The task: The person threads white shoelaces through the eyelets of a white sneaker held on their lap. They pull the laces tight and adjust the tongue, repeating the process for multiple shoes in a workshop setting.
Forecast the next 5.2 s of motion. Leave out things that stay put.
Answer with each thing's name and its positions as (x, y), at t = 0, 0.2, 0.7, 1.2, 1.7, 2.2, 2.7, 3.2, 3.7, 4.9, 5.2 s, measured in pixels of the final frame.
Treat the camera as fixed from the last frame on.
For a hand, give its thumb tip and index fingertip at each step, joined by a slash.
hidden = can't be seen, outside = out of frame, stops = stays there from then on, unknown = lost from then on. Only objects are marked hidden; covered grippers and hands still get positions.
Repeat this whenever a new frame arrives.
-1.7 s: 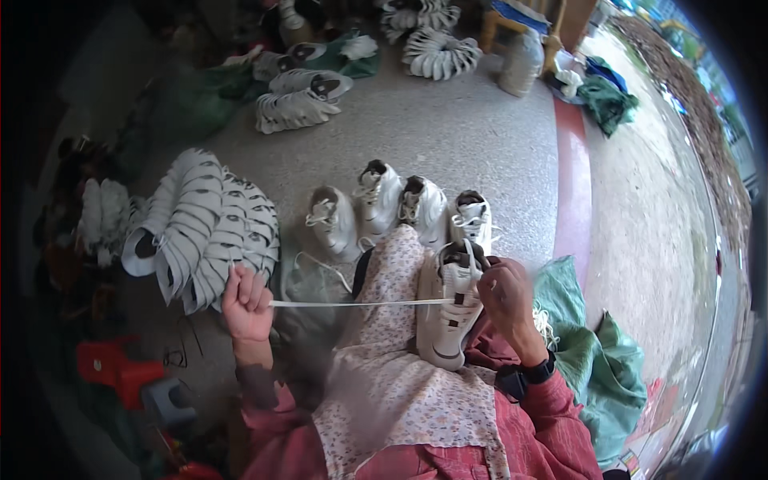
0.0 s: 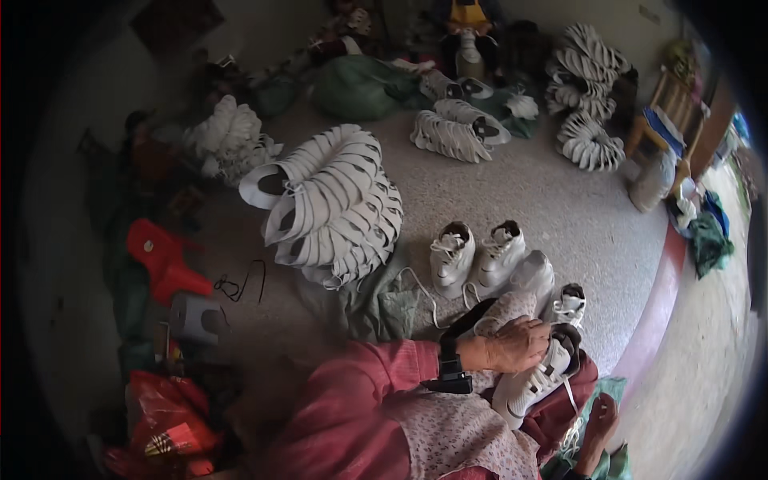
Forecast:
left hand: (541, 359)/(543, 352) (534, 358)/(549, 347) (535, 361)/(539, 349) (535, 367)/(540, 360) (520, 375)/(523, 370) (544, 351)/(550, 345) (539, 370)/(537, 359) (560, 366)/(565, 362) (581, 370)/(574, 376) (604, 382)/(609, 396) (616, 355)/(616, 373)
right hand: (596, 410)/(599, 406) (572, 373)/(571, 369) (549, 362)/(547, 358) (584, 354)/(580, 355) (657, 363)/(656, 360) (635, 378)/(628, 378) (572, 384)/(549, 398) (563, 379)/(553, 381) (613, 382)/(597, 390) (572, 366)/(578, 355) (589, 359)/(589, 354)

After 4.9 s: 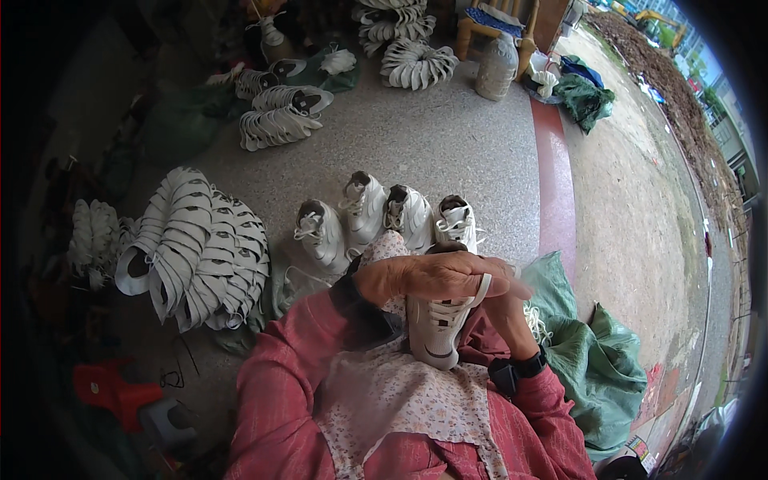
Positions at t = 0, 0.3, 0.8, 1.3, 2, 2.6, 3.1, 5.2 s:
flat white shoelace: (454, 304) (454, 293) (455, 290) (448, 285) (436, 292) (456, 296) (460, 299) (444, 293)
left hand: (501, 288)/(523, 295) (495, 256)/(516, 270) (492, 238)/(514, 260) (320, 215)/(355, 212) (361, 270)/(358, 241) (464, 281)/(463, 278) (458, 287)/(462, 283) (398, 294)/(406, 292)
right hand: (475, 279)/(476, 265) (481, 267)/(480, 262) (480, 274)/(471, 268) (552, 272)/(546, 273) (550, 283)/(539, 279) (556, 294)/(550, 288) (482, 295)/(473, 297) (492, 281)/(479, 293)

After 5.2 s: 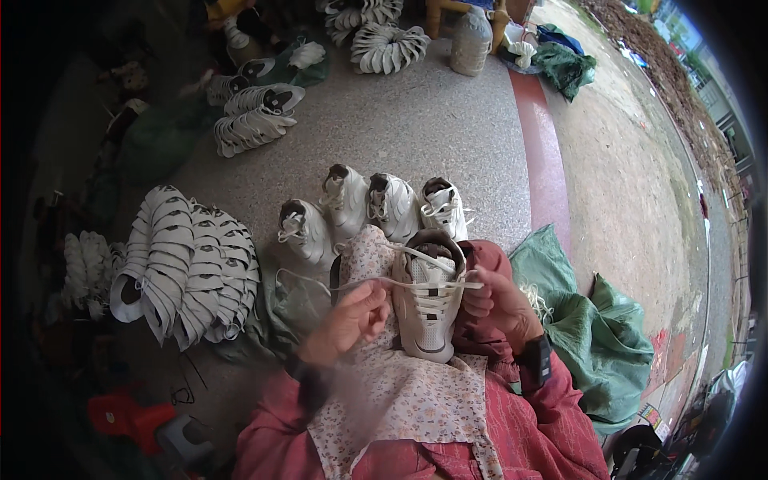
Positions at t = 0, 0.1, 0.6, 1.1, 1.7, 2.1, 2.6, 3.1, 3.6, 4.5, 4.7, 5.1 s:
flat white shoelace: (430, 286) (427, 282) (434, 280) (436, 281) (437, 280) (437, 280) (435, 279) (423, 283) (349, 324) (399, 288) (423, 286) (428, 286)
left hand: (380, 292)/(390, 288) (378, 287)/(393, 267) (422, 293)/(430, 265) (425, 283)/(424, 274) (424, 284)/(433, 259) (422, 277)/(430, 250) (422, 259)/(420, 251) (384, 300)/(386, 289) (280, 343)/(286, 339) (287, 255)/(302, 257) (382, 265)/(388, 266) (401, 282)/(403, 287)
right hand: (480, 268)/(466, 282) (497, 254)/(479, 258) (471, 279)/(472, 267) (474, 272)/(467, 268) (483, 255)/(473, 269) (479, 240)/(466, 250) (471, 239)/(463, 254) (447, 252)/(447, 250) (437, 261)/(445, 258) (453, 248)/(448, 245) (433, 261)/(429, 257) (427, 274)/(420, 267)

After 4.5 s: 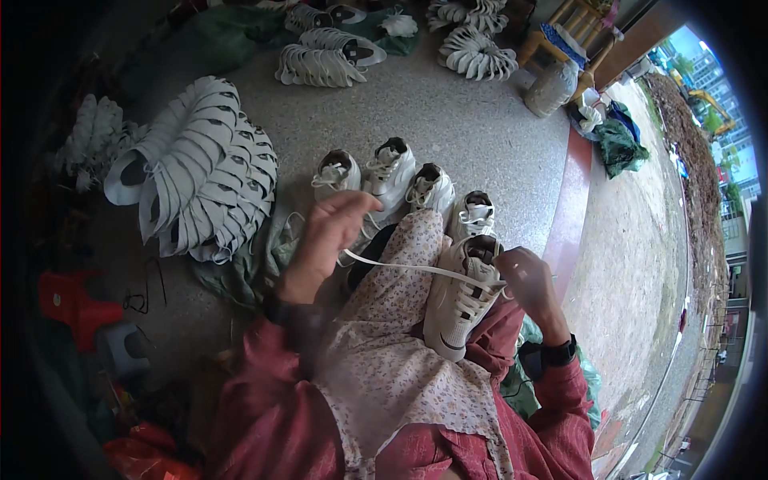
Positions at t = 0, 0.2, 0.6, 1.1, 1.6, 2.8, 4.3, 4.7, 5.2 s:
flat white shoelace: (456, 280) (469, 286) (470, 288) (470, 292) (472, 294) (478, 288) (484, 280) (477, 284) (472, 287)
left hand: (365, 202)/(377, 211) (443, 252)/(443, 255) (449, 275)/(445, 279) (457, 272)/(449, 278) (460, 283)/(468, 267) (455, 287)/(453, 282) (488, 256)/(478, 258) (484, 281)/(491, 276) (488, 275)/(485, 269)
right hand: (507, 264)/(504, 260) (485, 268)/(483, 263) (473, 277)/(471, 268) (473, 281)/(472, 271) (468, 276)/(469, 272) (511, 300)/(509, 292) (506, 300)/(514, 278) (500, 295)/(508, 282) (497, 299)/(503, 292)

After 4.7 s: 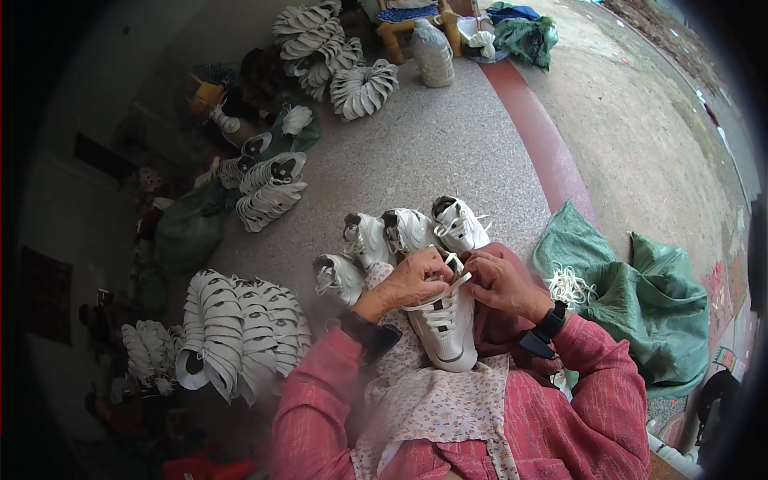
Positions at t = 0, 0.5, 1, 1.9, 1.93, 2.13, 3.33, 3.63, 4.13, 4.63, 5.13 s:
white sneaker upper with laces: (443, 314) (443, 316) (442, 314) (382, 370) (384, 373) (392, 372) (408, 363) (413, 367) (416, 367) (418, 361) (421, 314)
flat white shoelace: (440, 295) (441, 300) (439, 296) (372, 404) (373, 407) (380, 412) (390, 387) (394, 393) (397, 390) (397, 382) (417, 298)
white sneaker upper without laces: hidden hidden hidden (442, 322) (444, 324) (450, 312) (453, 349) stops
left hand: (445, 289)/(450, 279) (450, 279)/(447, 275) (441, 263)/(440, 260) (387, 344)/(413, 297) (400, 349)/(421, 300) (407, 363)/(430, 299) (426, 348)/(436, 292) (397, 361)/(421, 315) (406, 333)/(424, 309) (412, 320)/(420, 299) (429, 270)/(431, 255)
right hand: (470, 288)/(468, 273) (468, 293)/(470, 284) (480, 278)/(475, 272) (455, 275)/(451, 263) (456, 275)/(451, 263) (457, 273)/(451, 263) (420, 361)/(407, 355) (397, 365)/(386, 343) (401, 357)/(388, 345) (381, 323)/(379, 322) (470, 240)/(467, 254)

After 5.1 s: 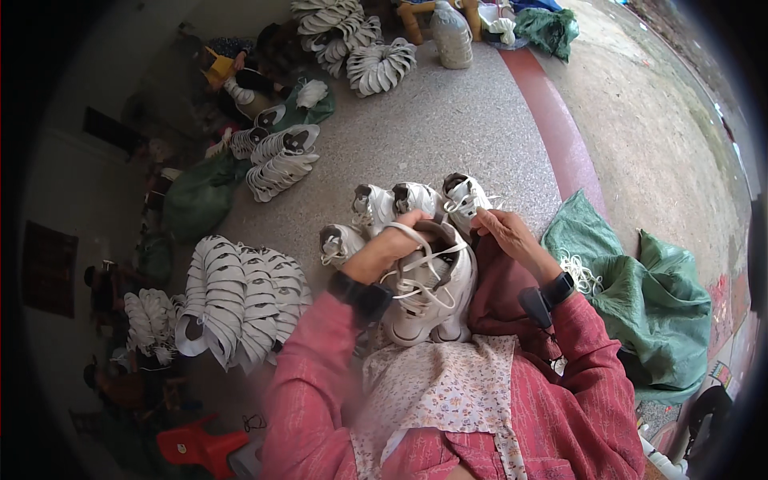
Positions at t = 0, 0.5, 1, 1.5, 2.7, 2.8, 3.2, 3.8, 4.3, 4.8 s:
white sneaker upper with laces: (426, 283) (442, 285) (415, 275) (431, 287) (332, 289) (321, 289) (261, 324) (445, 304) hidden hidden
flat white shoelace: (424, 266) (440, 270) (382, 265) (399, 280) (302, 287) (291, 290) hidden hidden hidden hidden
white sneaker upper without laces: (455, 322) (478, 312) (499, 302) hidden (446, 336) (441, 342) (580, 304) (462, 337) (411, 338) (410, 318)
left hand: (438, 238)/(440, 225) (448, 233)/(447, 227) (394, 232)/(412, 212) (382, 241)/(400, 231) (291, 255)/(302, 241) (274, 259)/(284, 245) (229, 267)/(265, 261) (461, 245)/(462, 236) (367, 231)/(368, 217) (436, 238)/(424, 219)
right hand: (480, 211)/(476, 226) (464, 230)/(461, 232) (473, 222)/(460, 227) (458, 241)/(443, 227) (436, 266)/(438, 244) (439, 275)/(438, 249) (588, 208)/(579, 180) (537, 228)/(519, 227) (466, 233)/(463, 224) (457, 231)/(455, 215)

